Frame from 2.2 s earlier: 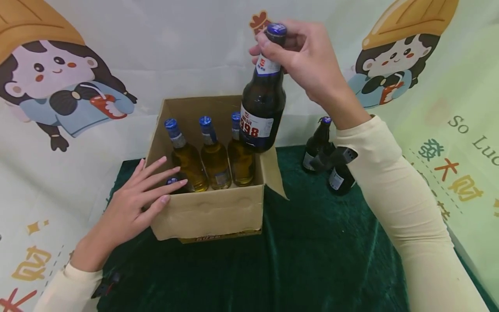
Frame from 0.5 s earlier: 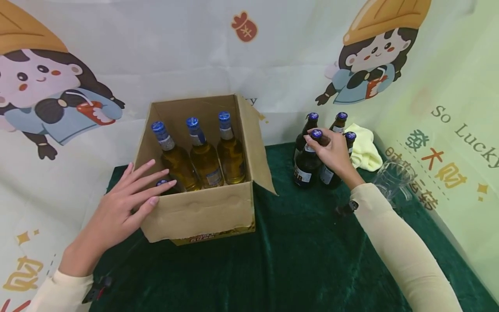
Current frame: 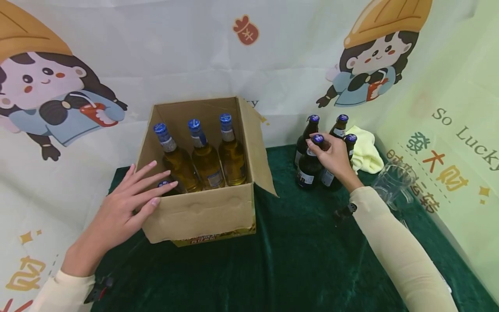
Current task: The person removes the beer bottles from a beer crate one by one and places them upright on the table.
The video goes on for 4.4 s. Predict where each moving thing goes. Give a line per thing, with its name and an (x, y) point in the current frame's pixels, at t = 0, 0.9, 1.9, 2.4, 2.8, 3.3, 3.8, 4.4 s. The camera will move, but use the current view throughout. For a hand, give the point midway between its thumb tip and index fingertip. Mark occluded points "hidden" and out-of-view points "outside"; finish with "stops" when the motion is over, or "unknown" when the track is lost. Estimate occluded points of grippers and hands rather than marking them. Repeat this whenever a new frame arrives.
dark brown beer bottle: (309, 164) (307, 144) stops
right hand: (299, 141) (301, 130) (247, 121) (199, 151) (182, 168) (178, 176) (174, 180) (170, 194)

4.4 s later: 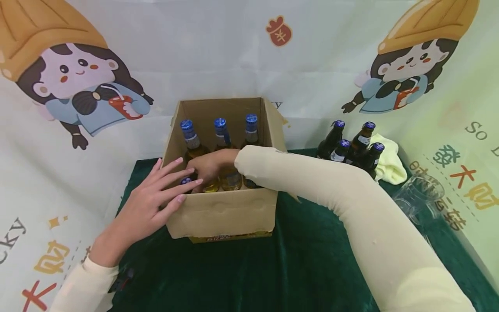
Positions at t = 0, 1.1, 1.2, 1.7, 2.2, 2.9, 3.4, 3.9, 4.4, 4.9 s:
dark brown beer bottle: (189, 185) (212, 180) (214, 178) (225, 165) (227, 163) (247, 144) (277, 114) (313, 112) (332, 145) (311, 154)
right hand: (191, 190) (208, 184) (206, 180) (210, 152) (215, 139) (239, 105) (274, 66) (307, 68) (317, 110) (296, 126)

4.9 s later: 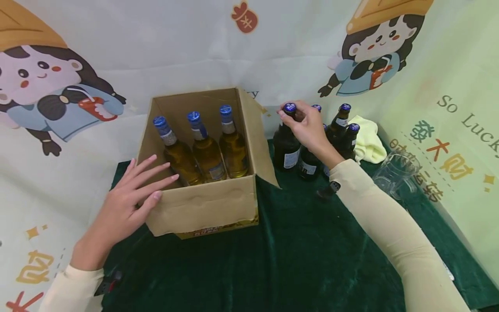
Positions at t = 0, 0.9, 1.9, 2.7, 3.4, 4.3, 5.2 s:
dark brown beer bottle: (287, 142) (277, 138) stops
clear bottle of golden beer: (232, 146) (232, 146) (232, 146) (232, 146) (224, 148) (213, 142) (224, 94)
right hand: (271, 115) (266, 118) (278, 109) (222, 115) (217, 127) (202, 110) (221, 18)

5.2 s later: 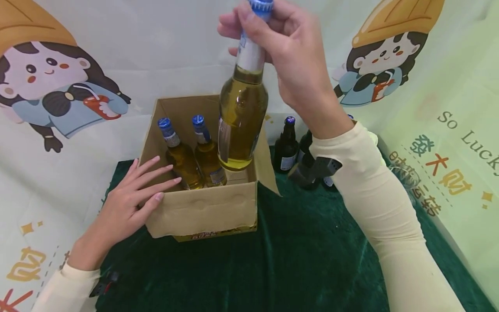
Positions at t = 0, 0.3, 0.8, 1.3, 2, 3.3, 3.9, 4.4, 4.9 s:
clear bottle of golden beer: (243, 104) (266, 108) (301, 115) (293, 156) (289, 162) (285, 164) stops

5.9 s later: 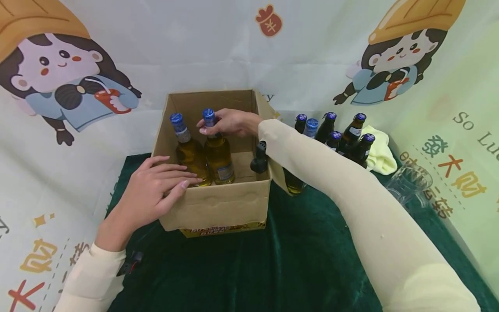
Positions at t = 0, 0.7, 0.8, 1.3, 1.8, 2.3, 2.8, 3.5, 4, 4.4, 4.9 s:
clear bottle of golden beer: (218, 151) (218, 149) (218, 148) (205, 144) (207, 128) (233, 114) (264, 97) (321, 90) (349, 130) (348, 157) (360, 169)
right hand: (199, 131) (202, 131) (202, 130) (189, 124) (192, 97) (224, 75) (256, 50) (315, 27) (324, 85) (326, 119) (336, 139)

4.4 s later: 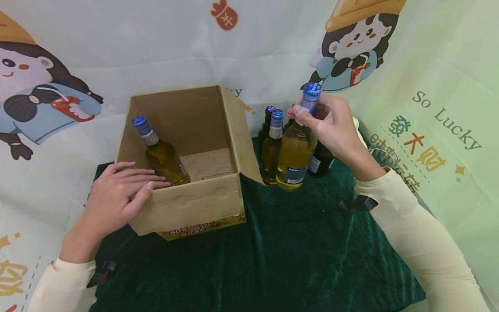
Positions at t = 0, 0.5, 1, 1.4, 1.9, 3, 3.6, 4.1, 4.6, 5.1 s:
clear bottle of golden beer: (298, 145) (316, 156) (318, 160) (314, 163) (313, 162) (305, 154) stops
right hand: (285, 110) (300, 129) (306, 135) (302, 137) (301, 138) (313, 106) (232, 74) (151, 42) (127, 74) (143, 135)

